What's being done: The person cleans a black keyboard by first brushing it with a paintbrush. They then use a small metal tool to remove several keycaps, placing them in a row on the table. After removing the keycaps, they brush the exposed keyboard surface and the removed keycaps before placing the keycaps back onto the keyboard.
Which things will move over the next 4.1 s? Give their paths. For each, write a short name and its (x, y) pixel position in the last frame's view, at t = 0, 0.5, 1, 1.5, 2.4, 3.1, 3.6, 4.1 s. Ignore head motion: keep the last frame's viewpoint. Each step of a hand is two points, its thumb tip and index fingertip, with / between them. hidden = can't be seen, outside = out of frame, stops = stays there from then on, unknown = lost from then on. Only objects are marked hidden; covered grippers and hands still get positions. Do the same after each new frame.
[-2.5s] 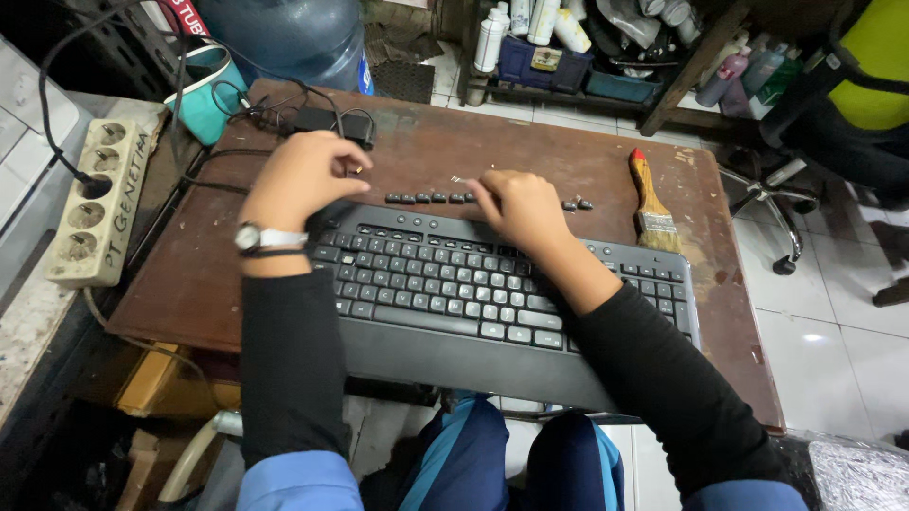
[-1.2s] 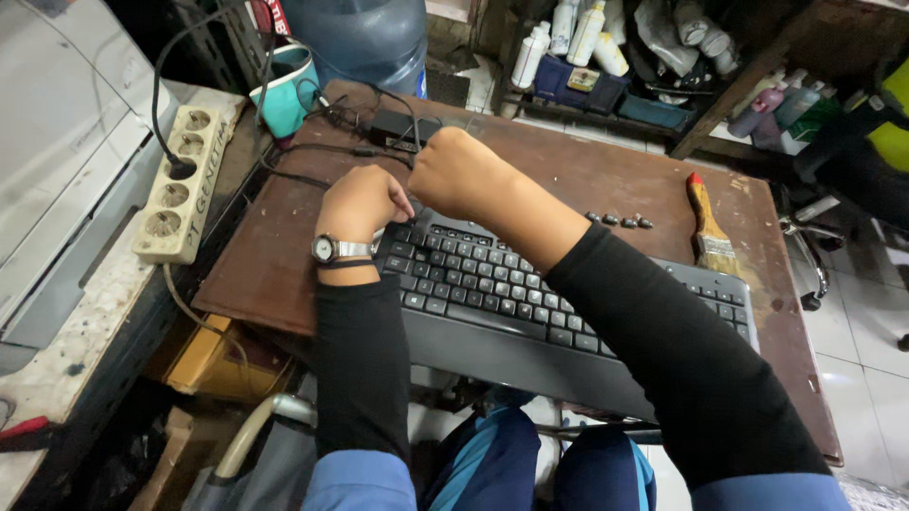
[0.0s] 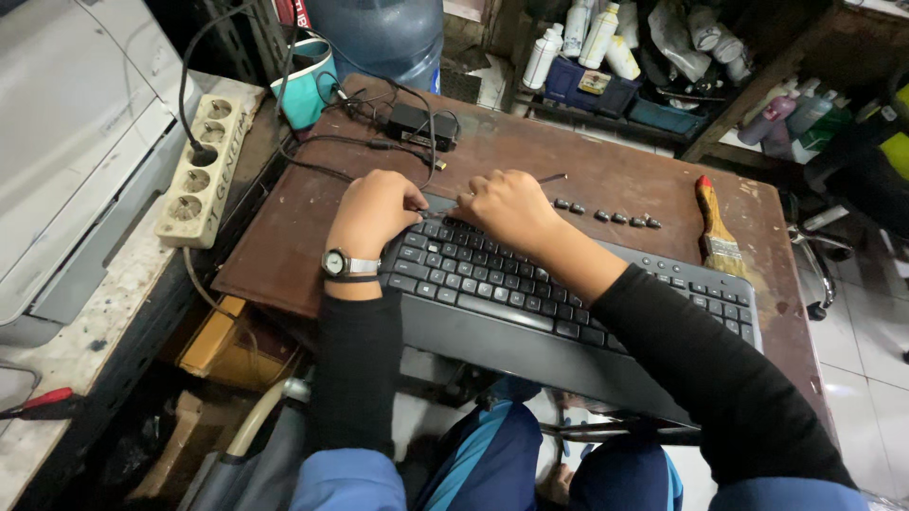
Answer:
thin metal prying tool: (547, 180) (458, 216) (460, 215) (704, 187) (703, 238) (721, 237) (785, 263) (768, 244)
small black keycap: (430, 217) (430, 217) (422, 216) (461, 192) (485, 194) (463, 192) stops
left hand: (418, 218)/(422, 210) (421, 213)/(427, 209) (421, 217)/(426, 209) (459, 195)/(462, 190) (489, 199)/(490, 189) (481, 170)/(483, 162) (435, 151)/(438, 142) (431, 150)/(427, 147)
right hand: (464, 208)/(473, 206) (489, 221)/(486, 218) (482, 216)/(490, 218) (716, 202)/(717, 217) (722, 249)/(717, 246) (733, 245)/(731, 241) (787, 285)/(793, 267) (773, 243)/(780, 238)

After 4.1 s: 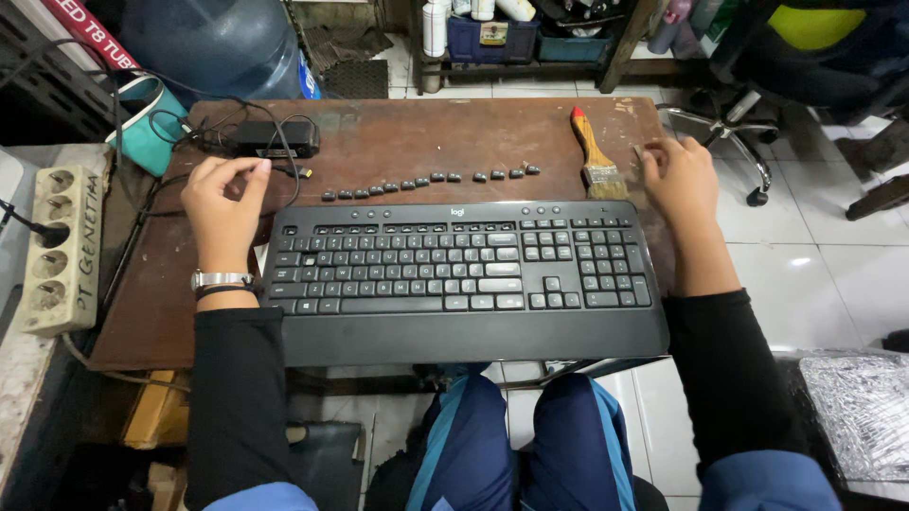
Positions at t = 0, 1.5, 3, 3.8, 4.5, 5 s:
wooden paintbrush with red tip: (594, 156) (437, 186) (292, 191) (323, 178) (501, 173) (432, 172)
thin metal prying tool: (642, 156) (659, 195) stops
left hand: (268, 165)/(262, 163) (307, 202)/(306, 205) (282, 186)/(290, 194) stops
right hand: (644, 155)/(650, 147) (439, 222)/(450, 211) (281, 231)/(299, 216) (308, 237)/(338, 219) (490, 220)/(506, 209) (413, 225)/(443, 205)

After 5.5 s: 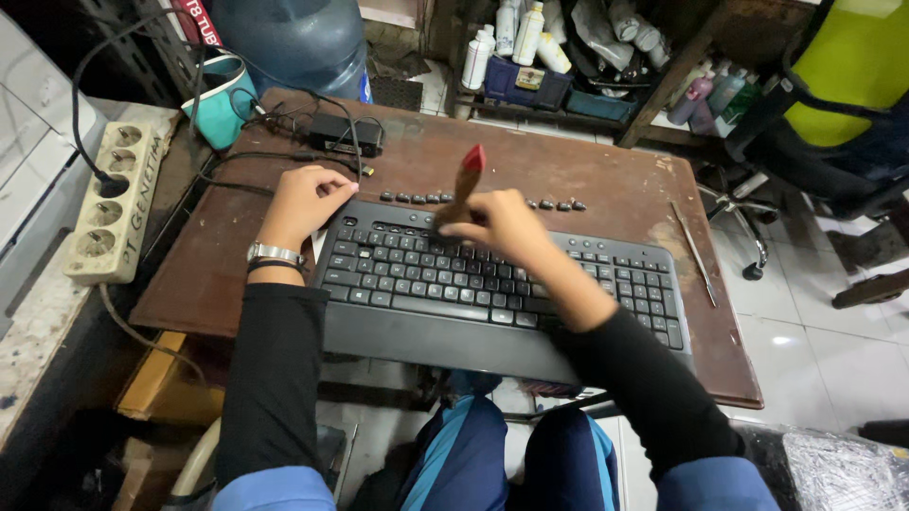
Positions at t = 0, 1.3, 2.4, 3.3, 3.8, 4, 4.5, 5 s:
wooden paintbrush with red tip: (460, 196) (646, 170) (649, 184) (698, 183) (691, 174) (712, 193) (705, 174) (718, 172)
small black keycap: (579, 206) (579, 206) (553, 178) (546, 203) (566, 215) (544, 210) (557, 205) (563, 202)
left hand: (353, 189)/(350, 188) (450, 167)/(450, 169) (594, 186)/(587, 167) (591, 207)/(592, 190) (591, 219)/(591, 202) (587, 210)/(585, 195) (588, 206)/(588, 193) (594, 205)/(593, 185)
right hand: (438, 235)/(461, 228) (593, 210)/(596, 190) (625, 223)/(636, 188) (604, 208)/(651, 186) (616, 188)/(646, 189) (611, 205)/(657, 189) (616, 191)/(652, 178) (627, 182)/(660, 176)

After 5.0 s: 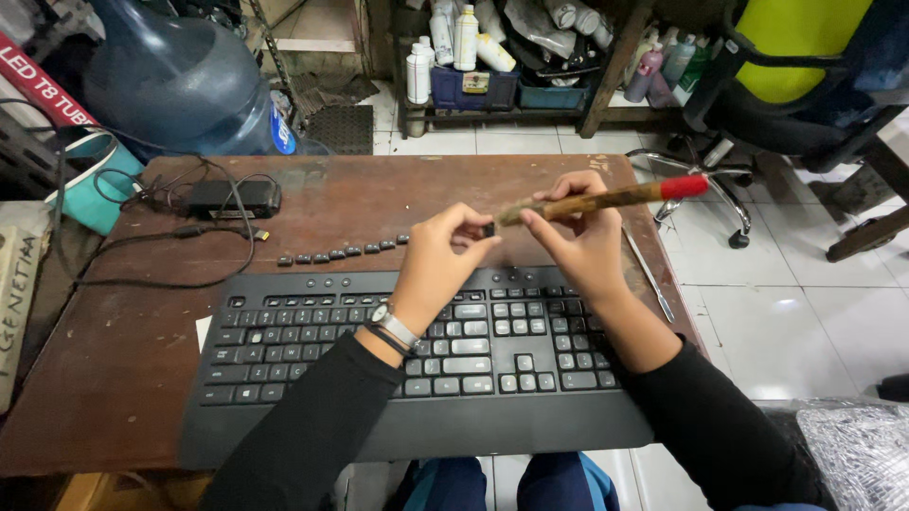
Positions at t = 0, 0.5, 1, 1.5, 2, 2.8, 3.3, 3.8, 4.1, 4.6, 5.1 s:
wooden paintbrush with red tip: (594, 203) (598, 232) (628, 220) (583, 280) (601, 192) (527, 227) stops
small black keycap: (487, 229) (489, 224) (491, 220) (491, 222) (492, 224) (488, 238) (486, 255) (475, 286) stops
left hand: (495, 242)/(490, 220) (488, 220)/(505, 212) (485, 217)/(501, 223) (490, 216)/(503, 228) (489, 223)/(499, 230) (482, 239)/(488, 245) (486, 256)/(488, 268) (466, 288)/(468, 277) (461, 292)/(462, 288) (461, 279)/(461, 280) (470, 292)/(469, 289)
right hand: (521, 213)/(557, 200) (509, 237)/(550, 218) (530, 211)/(573, 205) (496, 268)/(520, 249) (523, 204)/(559, 182) (508, 247)/(505, 226) (499, 256)/(495, 247) (483, 291)/(490, 277) (483, 297)/(487, 285) stops

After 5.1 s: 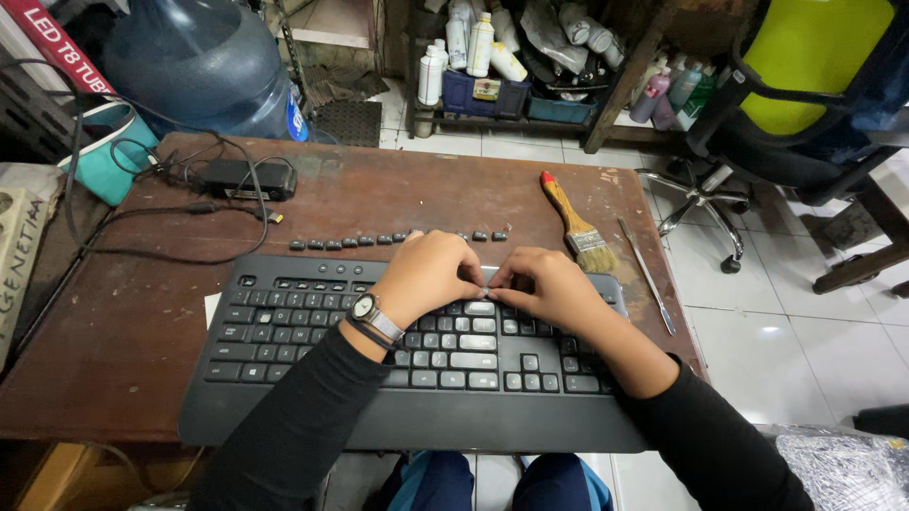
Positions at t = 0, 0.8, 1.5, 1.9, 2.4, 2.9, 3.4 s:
left hand: (481, 291)/(480, 288) (482, 291)/(474, 292) (477, 295)/(471, 291) (467, 270)/(464, 266) (468, 240)/(471, 238) (481, 245)/(482, 242) (483, 244)/(483, 242)
right hand: (496, 298)/(498, 288) (495, 298)/(498, 293) (491, 299)/(491, 287) (484, 297)/(487, 296) (545, 225)/(549, 219) (514, 252)/(500, 247) (511, 251)/(503, 245)

